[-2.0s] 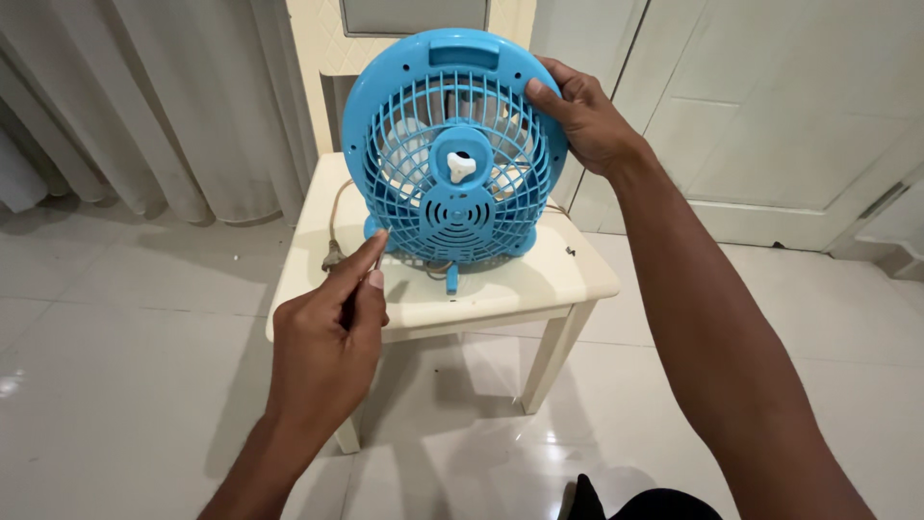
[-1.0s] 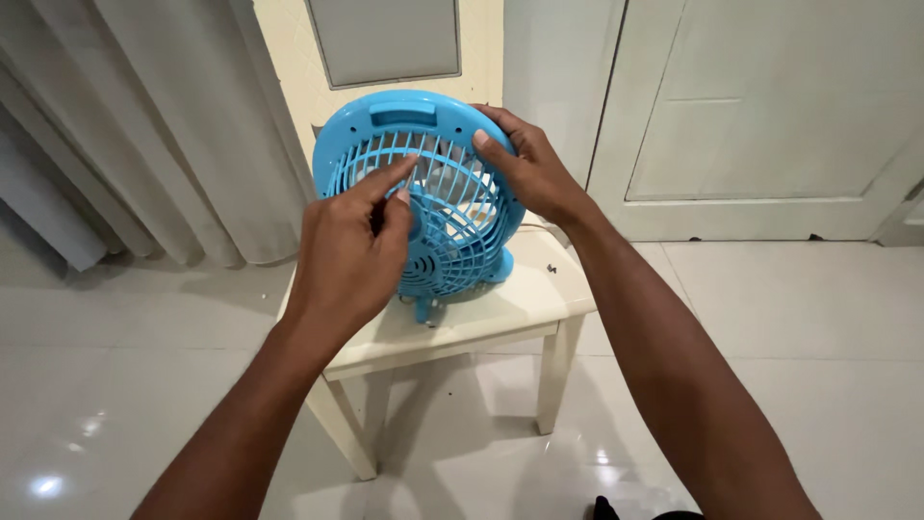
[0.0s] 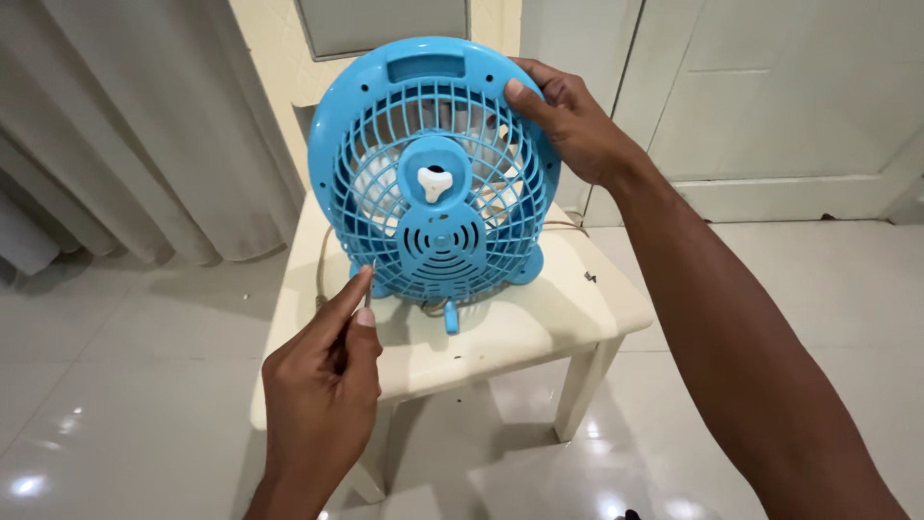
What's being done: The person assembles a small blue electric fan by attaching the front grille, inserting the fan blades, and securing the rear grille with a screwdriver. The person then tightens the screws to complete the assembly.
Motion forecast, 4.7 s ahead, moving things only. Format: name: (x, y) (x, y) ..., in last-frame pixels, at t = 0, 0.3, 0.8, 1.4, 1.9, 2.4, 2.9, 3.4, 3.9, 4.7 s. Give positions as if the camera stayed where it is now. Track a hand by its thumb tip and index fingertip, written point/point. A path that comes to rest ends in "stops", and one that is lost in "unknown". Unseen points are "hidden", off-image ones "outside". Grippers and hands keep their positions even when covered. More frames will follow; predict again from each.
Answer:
small blue electric fan: (435, 176) (433, 173) (429, 180) (444, 194) (455, 208) (455, 211) (456, 208) (457, 212) (465, 217) (456, 210)
yellow and red screwdriver: (364, 303) (372, 293) (382, 267) (456, 108) (386, 201) (383, 210) (394, 217) (400, 228) (421, 187) (453, 125)
small metal screw: (371, 269) (380, 257) (390, 230) (480, 88) (480, 101) (475, 104) hidden hidden hidden hidden
left hand: (368, 318)/(368, 268) (376, 311)/(375, 261) (385, 283)/(382, 232) (468, 113)/(471, 87) (473, 121)/(468, 100) (459, 128)/(457, 110) (472, 131)/(466, 111) (472, 138)/(456, 111) (456, 133)/(427, 138) (432, 171)/(417, 161)
right hand: (508, 89)/(485, 69) (506, 88)/(485, 68) (503, 92)/(481, 75) (493, 93)/(472, 70) (488, 109)/(463, 85) (486, 115)/(463, 87) (486, 117)/(462, 92) (483, 121)/(461, 89) (482, 129)/(465, 93) (479, 122)/(475, 82)

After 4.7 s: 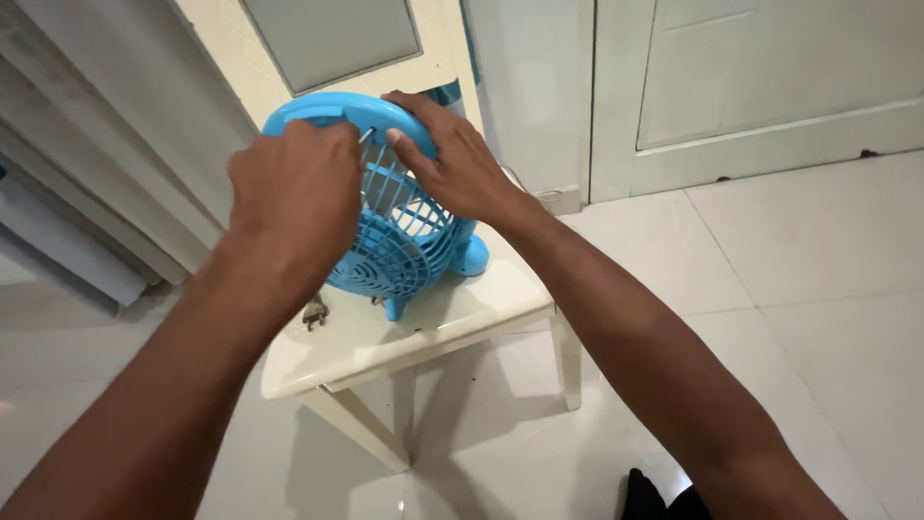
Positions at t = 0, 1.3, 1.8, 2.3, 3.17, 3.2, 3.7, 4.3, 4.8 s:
left hand: (351, 181)/(337, 174) (350, 163)/(337, 169) (353, 154)/(342, 163) (352, 172)/(344, 156) (357, 167)/(342, 136) (357, 164)/(340, 135) (361, 185)/(343, 136) (339, 161)/(338, 164) (348, 167)/(344, 160)

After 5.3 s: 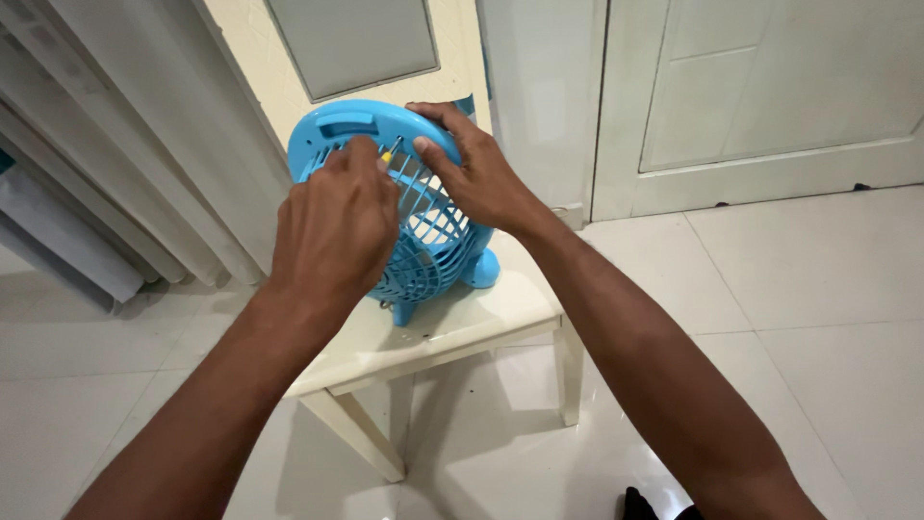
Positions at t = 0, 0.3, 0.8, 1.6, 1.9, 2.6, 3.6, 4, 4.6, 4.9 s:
left hand: (383, 180)/(368, 175) (380, 176)/(371, 162) (377, 157)/(361, 145) (385, 161)/(376, 163) (368, 163)/(374, 164) (371, 157)/(374, 167) (373, 153)/(374, 158) (373, 162)/(371, 160) (370, 180)/(372, 163) (379, 170)/(358, 159)

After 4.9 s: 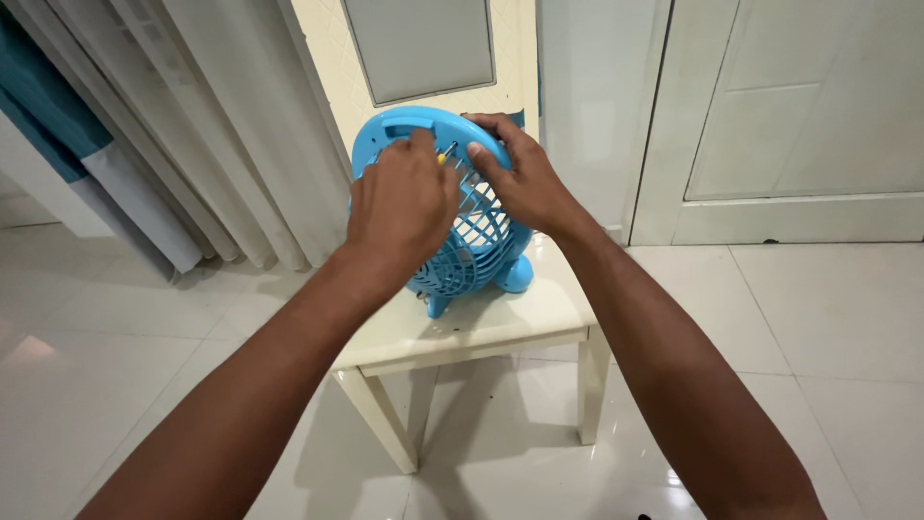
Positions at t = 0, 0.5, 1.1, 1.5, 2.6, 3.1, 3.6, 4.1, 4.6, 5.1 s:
small blue electric fan: (462, 214) (448, 211) (449, 208) (454, 211) (468, 215) (457, 218) (468, 238) (473, 223) (480, 232) (454, 199)
yellow and red screwdriver: (442, 157) (442, 155) (445, 151) (449, 154) hidden (458, 150) hidden hidden hidden (423, 155)
left hand: (440, 175)/(422, 164) (437, 154)/(435, 159) (438, 155)/(434, 152) (448, 162)/(443, 167) (449, 182)/(450, 163) (456, 157)/(451, 170) (452, 173)/(449, 164) (455, 167)/(457, 155) (453, 172)/(451, 170) (414, 185)/(409, 178)
right hand: (470, 148)/(465, 122) (471, 146)/(466, 119) (476, 145)/(471, 120) (476, 145)/(473, 121) (481, 143)/(477, 119) (483, 144)/(480, 121) (486, 144)/(483, 120) (487, 144)/(483, 120) (489, 139)/(481, 116) (495, 138)/(491, 114)

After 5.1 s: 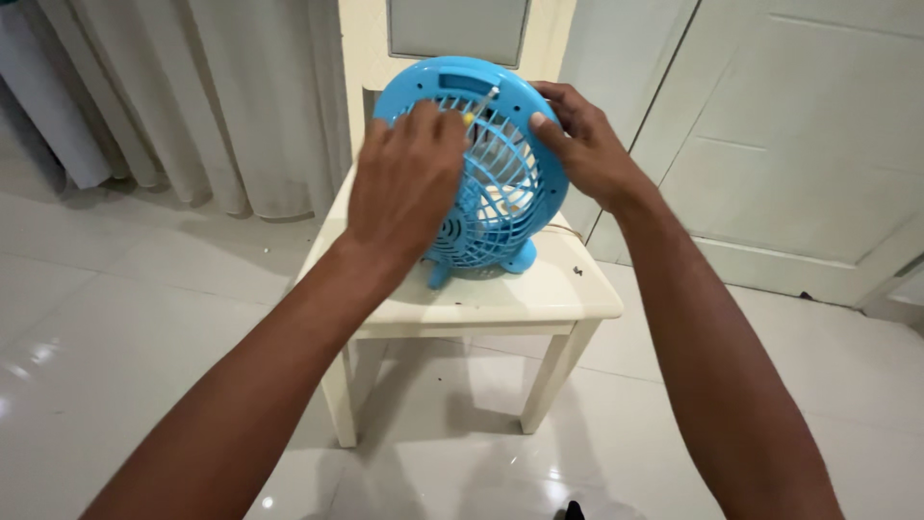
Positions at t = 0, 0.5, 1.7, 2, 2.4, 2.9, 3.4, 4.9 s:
small blue electric fan: (476, 170) (455, 173) (449, 165) stops
yellow and red screwdriver: (471, 117) (353, 198) (349, 210) (349, 211) (350, 210) (347, 210) (346, 209) (471, 302)
small metal screw: hidden hidden (581, 266) (581, 266) (582, 265) (582, 265) (595, 253) (521, 291)
left hand: (453, 146)/(449, 137) (361, 210)/(350, 192) (362, 213)/(351, 203) (363, 214)/(352, 204) (363, 213)/(353, 203) (358, 213)/(350, 204) (353, 215)/(349, 204) (433, 355)/(461, 294)
right hand: (533, 120)/(527, 95) (544, 111)/(537, 90) (588, 263)/(583, 255) (587, 264)/(579, 258) (583, 263)/(582, 261) (586, 259)/(588, 258) (597, 247)/(600, 249) (539, 276)/(523, 270)

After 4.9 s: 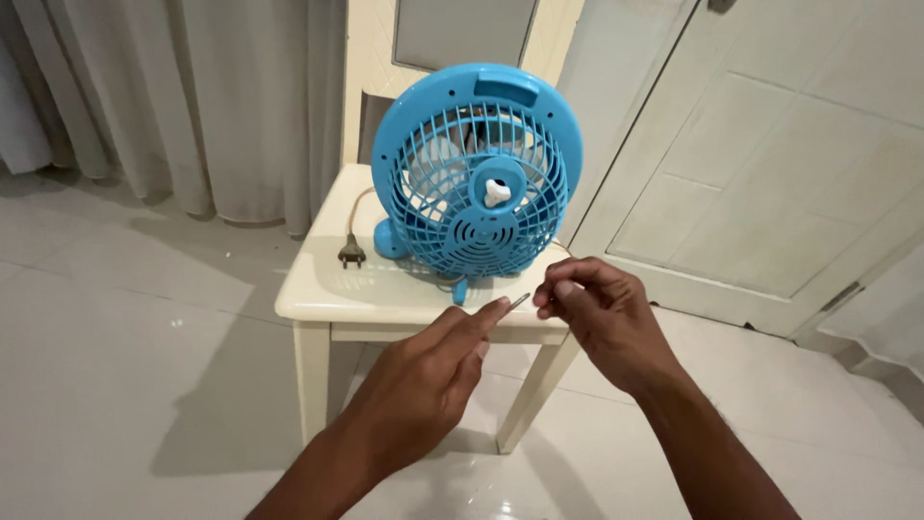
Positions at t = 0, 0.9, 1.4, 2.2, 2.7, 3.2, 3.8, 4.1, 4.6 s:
small blue electric fan: (476, 175) (476, 175) (476, 175) (476, 175) (476, 175) (476, 175) (484, 193) (478, 199) (471, 205)
yellow and red screwdriver: (515, 303) (513, 329) (510, 334) (507, 340) hidden hidden (435, 152) (436, 134) (436, 127)
small metal screw: (544, 299) (523, 323) (521, 327) (519, 334) hidden hidden (444, 135) (445, 118) (448, 114)
left hand: (477, 354)/(505, 296) (470, 386)/(499, 333) (464, 388)/(496, 337) (461, 398)/(494, 346) (472, 397)/(505, 323) (469, 333)/(493, 269) (430, 169)/(442, 135) (430, 140)/(442, 116) (431, 135)/(442, 117)
right hand: (561, 285)/(547, 280) (535, 319)/(535, 311) (532, 327)/(529, 317) (530, 337)/(529, 330) (523, 339)/(521, 329) (502, 288)/(501, 266) (478, 115)/(478, 74) (473, 116)/(473, 96) (464, 116)/(466, 92)

